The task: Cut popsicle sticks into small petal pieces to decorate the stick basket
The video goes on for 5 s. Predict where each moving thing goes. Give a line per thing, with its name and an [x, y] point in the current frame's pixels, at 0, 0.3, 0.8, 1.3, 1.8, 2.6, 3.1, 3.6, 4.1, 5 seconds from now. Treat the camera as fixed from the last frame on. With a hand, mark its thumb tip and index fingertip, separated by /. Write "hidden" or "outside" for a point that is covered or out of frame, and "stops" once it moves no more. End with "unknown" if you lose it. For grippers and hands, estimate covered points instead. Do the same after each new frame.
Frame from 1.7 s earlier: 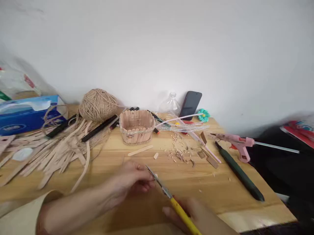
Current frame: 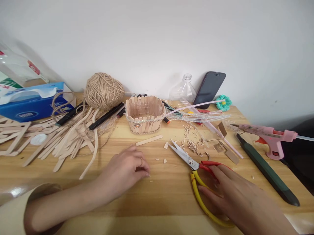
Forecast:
scissors with red and yellow handles: [193, 165] [194, 165] [198, 168] [197, 174] [192, 170] [193, 166] stops
small wooden petal piece: [151, 173] [148, 172] hidden hidden hidden [163, 159] [159, 156] [158, 154] [158, 155] [156, 164]
left hand: [149, 170]/[149, 175] [143, 164]/[148, 166] [150, 171]/[149, 177] [155, 166]/[158, 168] [160, 160]/[163, 168] [158, 153]/[163, 159] [156, 155]/[160, 157] [153, 154]/[159, 152] [152, 154]/[159, 155] [152, 161]/[156, 169]
right hand: [202, 185]/[205, 171] [202, 185]/[204, 169] [205, 186]/[208, 173] [212, 195]/[209, 181] [209, 191]/[205, 174] [204, 141]/[197, 137] [196, 132]/[191, 130] [205, 125]/[196, 122] [202, 129]/[194, 129] [216, 173]/[212, 165]

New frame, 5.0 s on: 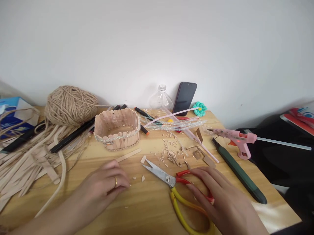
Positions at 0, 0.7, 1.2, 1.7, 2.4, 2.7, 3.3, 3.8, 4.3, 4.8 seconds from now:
small wooden petal piece: [130, 185] [129, 189] [128, 187] [126, 188] [122, 200] [121, 207] [115, 203] [124, 199] [126, 189] [126, 190]
small triangular wooden petal piece: [143, 178] [143, 178] [143, 178] [138, 183] [123, 201] [121, 210] [126, 204] [127, 198] [130, 193] [130, 193]
left hand: [125, 182]/[130, 190] [123, 181]/[131, 190] [123, 176]/[130, 181] [125, 178]/[131, 179] [126, 199]/[126, 201] [125, 204]/[123, 207] [117, 203]/[125, 200] [121, 195]/[123, 202] [123, 185]/[131, 185] [122, 185]/[124, 188]
right hand: [191, 185]/[187, 175] [185, 154]/[177, 154] [152, 176]/[149, 180] [142, 179]/[140, 185] [122, 205]/[122, 208] [117, 215]/[120, 215] [124, 205]/[130, 213] [128, 196]/[130, 206] [138, 191]/[136, 197] [137, 191]/[134, 196]

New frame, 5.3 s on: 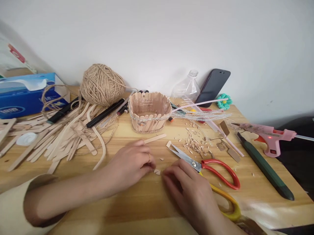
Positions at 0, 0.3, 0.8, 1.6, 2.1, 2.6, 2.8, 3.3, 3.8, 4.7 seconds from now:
right hand: [169, 172]/[164, 177] [165, 173]/[161, 177] [165, 173]/[161, 178] [164, 175]/[161, 179] [164, 172]/[161, 177] [165, 173]/[161, 178] [164, 173]/[160, 177] [164, 172]/[160, 177] [164, 173]/[162, 179] [164, 174]/[158, 175]

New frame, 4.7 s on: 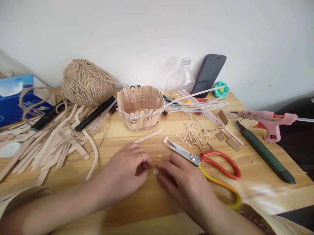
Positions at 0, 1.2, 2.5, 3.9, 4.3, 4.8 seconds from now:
scissors with red and yellow handles: [195, 160] [195, 160] [286, 196] hidden outside outside
short popsicle stick piece: [165, 140] [165, 140] hidden [215, 230] [209, 228] outside
left hand: [145, 166]/[149, 170] [145, 147]/[150, 146] [164, 140]/[166, 147] unknown
right hand: [162, 172]/[155, 173] [212, 177]/[207, 159] [271, 211]/[255, 177] unknown

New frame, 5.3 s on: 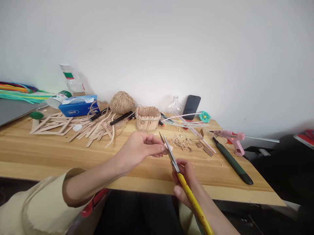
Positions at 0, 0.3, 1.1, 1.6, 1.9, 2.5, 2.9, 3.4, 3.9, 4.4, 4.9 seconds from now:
scissors with red and yellow handles: [175, 165] [174, 163] [177, 166] [178, 167] [178, 167] [177, 164] [178, 165] [179, 165] [178, 161] [174, 153] [176, 154]
short popsicle stick piece: [169, 148] [166, 146] [170, 147] [171, 147] [172, 147] [171, 145] [172, 146] [173, 148] [173, 145] [170, 141] [171, 143]
left hand: [168, 148]/[168, 149] [167, 147]/[166, 148] [170, 148]/[169, 148] [170, 149]/[170, 149] [169, 148]/[170, 148] [169, 145]/[170, 145] [170, 145]/[172, 146] [171, 148]/[172, 149] [170, 144]/[171, 146] [168, 140]/[169, 141] [170, 142]/[171, 143]
right hand: [171, 183]/[171, 167] [172, 182]/[173, 180] [176, 188]/[174, 185] [174, 188]/[179, 188] [170, 188]/[180, 190] [168, 181]/[181, 187] [170, 181]/[180, 188] [179, 183]/[177, 188] [171, 172]/[184, 185] [169, 161]/[184, 176] [171, 162]/[188, 176]

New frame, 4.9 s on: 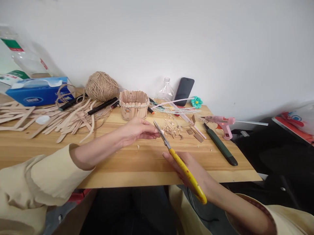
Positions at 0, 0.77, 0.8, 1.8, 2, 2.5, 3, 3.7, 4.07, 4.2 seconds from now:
scissors with red and yellow handles: [167, 144] [167, 140] [167, 140] [167, 133] stops
short popsicle stick piece: [161, 133] [160, 131] [160, 131] [133, 145] [132, 145] [135, 145] stops
left hand: [160, 131]/[160, 132] [160, 130]/[161, 131] [160, 130]/[161, 132] [130, 141]/[131, 143] [130, 143]/[132, 145] [133, 142]/[132, 146] [133, 142]/[131, 145] [133, 146]/[135, 143] [136, 144]/[137, 143] [136, 143]/[137, 145]
right hand: [161, 154]/[179, 166] [162, 144]/[177, 159] [162, 143]/[177, 159] [154, 142]/[149, 143] [142, 144]/[138, 146] [140, 143]/[138, 146] [141, 142]/[138, 146] [142, 141]/[138, 143] stops

